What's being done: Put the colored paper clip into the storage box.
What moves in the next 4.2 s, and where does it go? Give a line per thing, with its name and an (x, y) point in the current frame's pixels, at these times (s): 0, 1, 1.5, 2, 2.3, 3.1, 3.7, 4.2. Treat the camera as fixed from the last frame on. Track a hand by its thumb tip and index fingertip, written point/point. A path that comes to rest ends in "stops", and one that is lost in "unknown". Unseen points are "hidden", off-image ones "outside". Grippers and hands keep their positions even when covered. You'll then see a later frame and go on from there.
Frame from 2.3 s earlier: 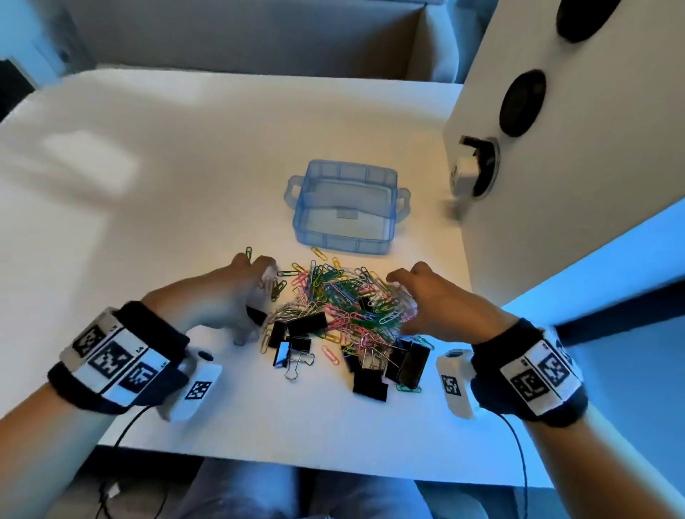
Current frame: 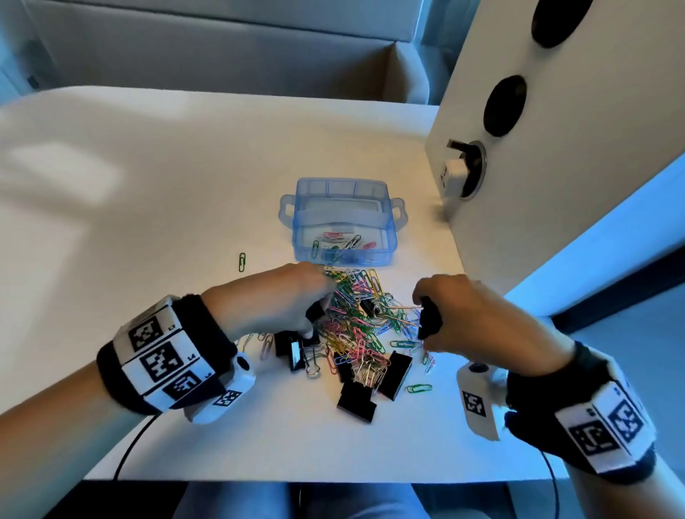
large black binder clip: (356, 401) (356, 401) (356, 401) (356, 401) (356, 401) (356, 401) (353, 433) hidden
large black binder clip: (316, 311) (365, 264) (427, 269) (419, 265) stops
large black binder clip: (429, 318) (441, 284) (446, 269) (440, 285) (441, 287) (447, 292) stops
large black binder clip: (394, 375) (394, 375) (394, 370) (394, 366) (397, 301) (458, 247) (450, 265) (450, 265)
small black binder clip: (309, 338) (309, 338) hidden hidden hidden hidden (308, 286) (275, 214)
left hand: (316, 331)/(326, 307) (356, 252)/(351, 258) unknown
right hand: (426, 335)/(420, 307) (350, 282)/(354, 262) (443, 275)/(449, 272) (436, 290)/(446, 271) (403, 315)/(404, 300) (452, 253)/(458, 239) (368, 448)/(329, 408) (352, 396)/(337, 394)

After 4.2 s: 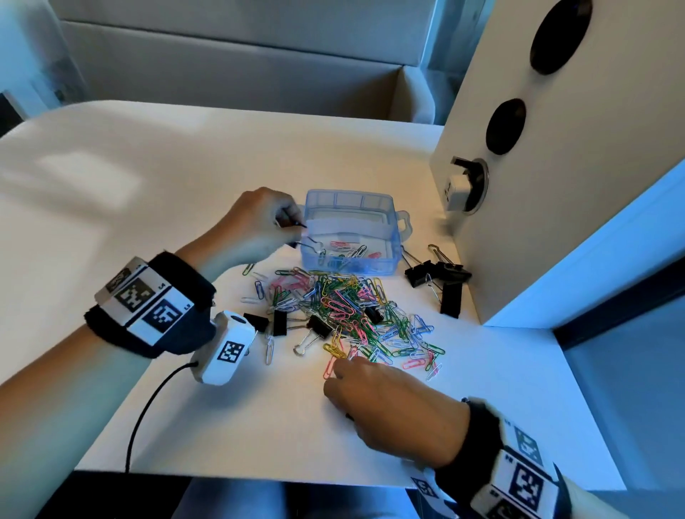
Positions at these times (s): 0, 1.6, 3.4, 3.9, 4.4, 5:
pile of colored paper clips: (353, 312) (353, 312) (353, 312) (353, 312) (314, 300) (322, 333)
large black binder clip: hidden (368, 407) hidden (311, 259) (225, 251) (220, 245)
small black binder clip: (287, 220) (258, 240) stops
small black binder clip: (318, 326) (313, 286) (275, 264) stops
small black binder clip: (374, 315) (371, 311) (432, 265) (432, 275) (433, 287) (433, 287)
left hand: (305, 233)/(303, 230) (312, 307)/(313, 298) unknown
right hand: (355, 399)/(340, 396) (376, 318)/(375, 302) (439, 262)/(425, 258) (388, 285)/(380, 273) (314, 332)/(308, 290) (302, 320)/(299, 294)

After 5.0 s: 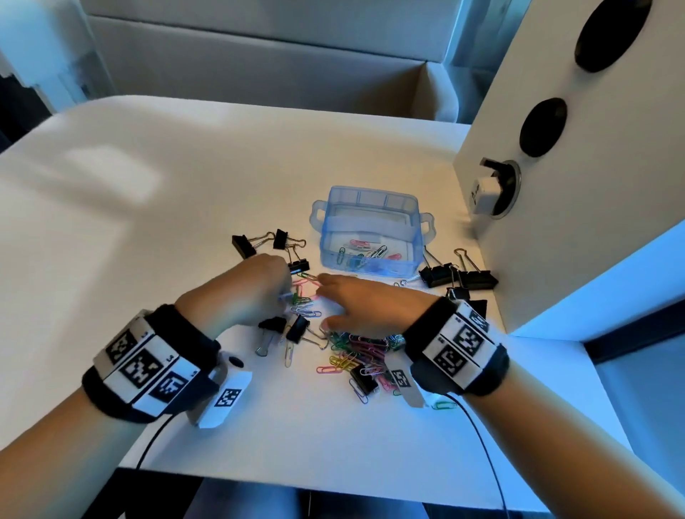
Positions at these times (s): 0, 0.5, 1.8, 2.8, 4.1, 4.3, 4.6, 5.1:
pile of colored paper clips: (353, 345) (387, 332) (387, 332) (357, 344) (364, 347) (363, 341) (342, 341) (353, 341)
small black binder clip: (272, 323) (277, 328) (271, 275) stops
small black binder clip: (296, 329) (296, 329) hidden (298, 272) (244, 284) stops
small black binder clip: (364, 381) (362, 377) hidden (448, 250) stops
left hand: (282, 304)/(271, 308) (265, 342)/(275, 314) (307, 337)/(307, 315) (312, 298)/(318, 273) (294, 343)/(303, 314) (328, 329)/(340, 304) (316, 254)/(333, 238) (332, 259)/(337, 244)
right hand: (323, 323)/(319, 295) (358, 372)/(339, 354) (462, 262)/(470, 256) (339, 301)/(331, 291) (404, 399)/(413, 338) (366, 371)/(393, 322) (350, 366)/(356, 309) (387, 322)/(379, 311)

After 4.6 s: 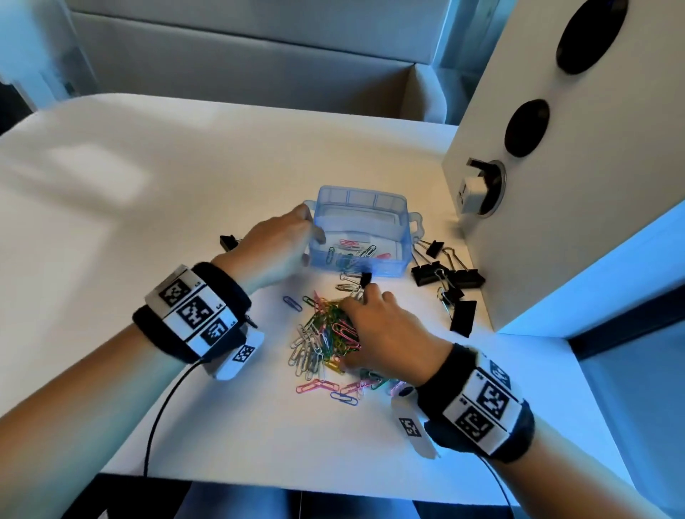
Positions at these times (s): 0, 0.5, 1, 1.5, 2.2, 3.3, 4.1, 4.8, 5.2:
pile of colored paper clips: (330, 340) (341, 340) (358, 359) (355, 355) (348, 359) (357, 348) (355, 350) (350, 348) (337, 345)
left hand: (305, 254)/(322, 238) (320, 258)/(325, 244) (357, 325)/(367, 310) (347, 331)/(355, 301) (291, 394)/(321, 309) (331, 365)/(344, 317) (344, 293)/(352, 289) (351, 247)/(351, 234) (295, 352)/(304, 296)
right hand: (338, 365)/(345, 309) (376, 322)/(368, 310) (381, 229)/(370, 216) (399, 269)/(373, 269) (419, 421)/(423, 358) (376, 311)/(371, 307) (396, 223)/(392, 219) (370, 376)/(389, 323) (338, 379)/(348, 314)

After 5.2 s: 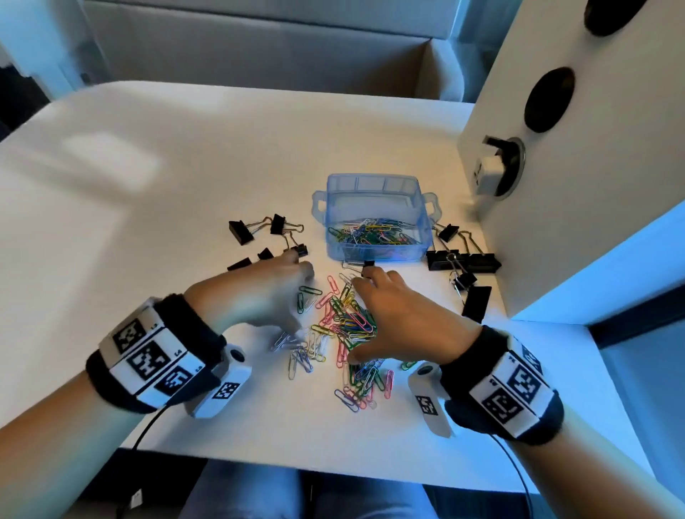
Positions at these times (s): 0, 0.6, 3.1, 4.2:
pile of colored paper clips: (345, 330) (339, 328) (374, 228) (374, 228)
left hand: (303, 336)/(312, 280) (314, 352)/(336, 289) (289, 332)/(295, 307) (352, 349)/(359, 290)
right hand: (345, 363)/(356, 299) (351, 338)/(340, 291) (370, 389)/(370, 304) (406, 224)/(398, 224)

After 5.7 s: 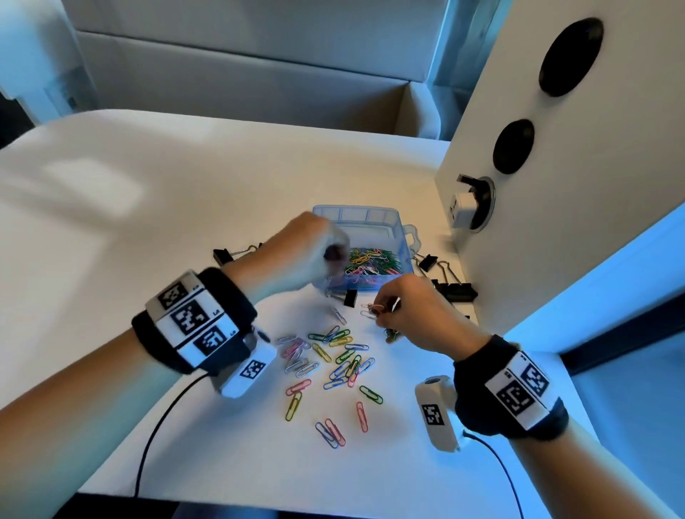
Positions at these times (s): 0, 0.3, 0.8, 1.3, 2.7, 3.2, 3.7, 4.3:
left hand: (339, 269)/(342, 271) (348, 252)/(355, 253) (290, 392)/(304, 312) (318, 358)/(323, 312) (313, 332)/(318, 340) (344, 255)/(342, 252) (317, 313)/(325, 317) (310, 307)/(317, 311)
right hand: (378, 317)/(376, 313) (385, 249)/(382, 250) (364, 343)/(365, 285) (341, 367)/(346, 324) (376, 238)/(374, 240) (369, 362)/(372, 326) (365, 339)/(366, 336) (366, 282)/(363, 266)

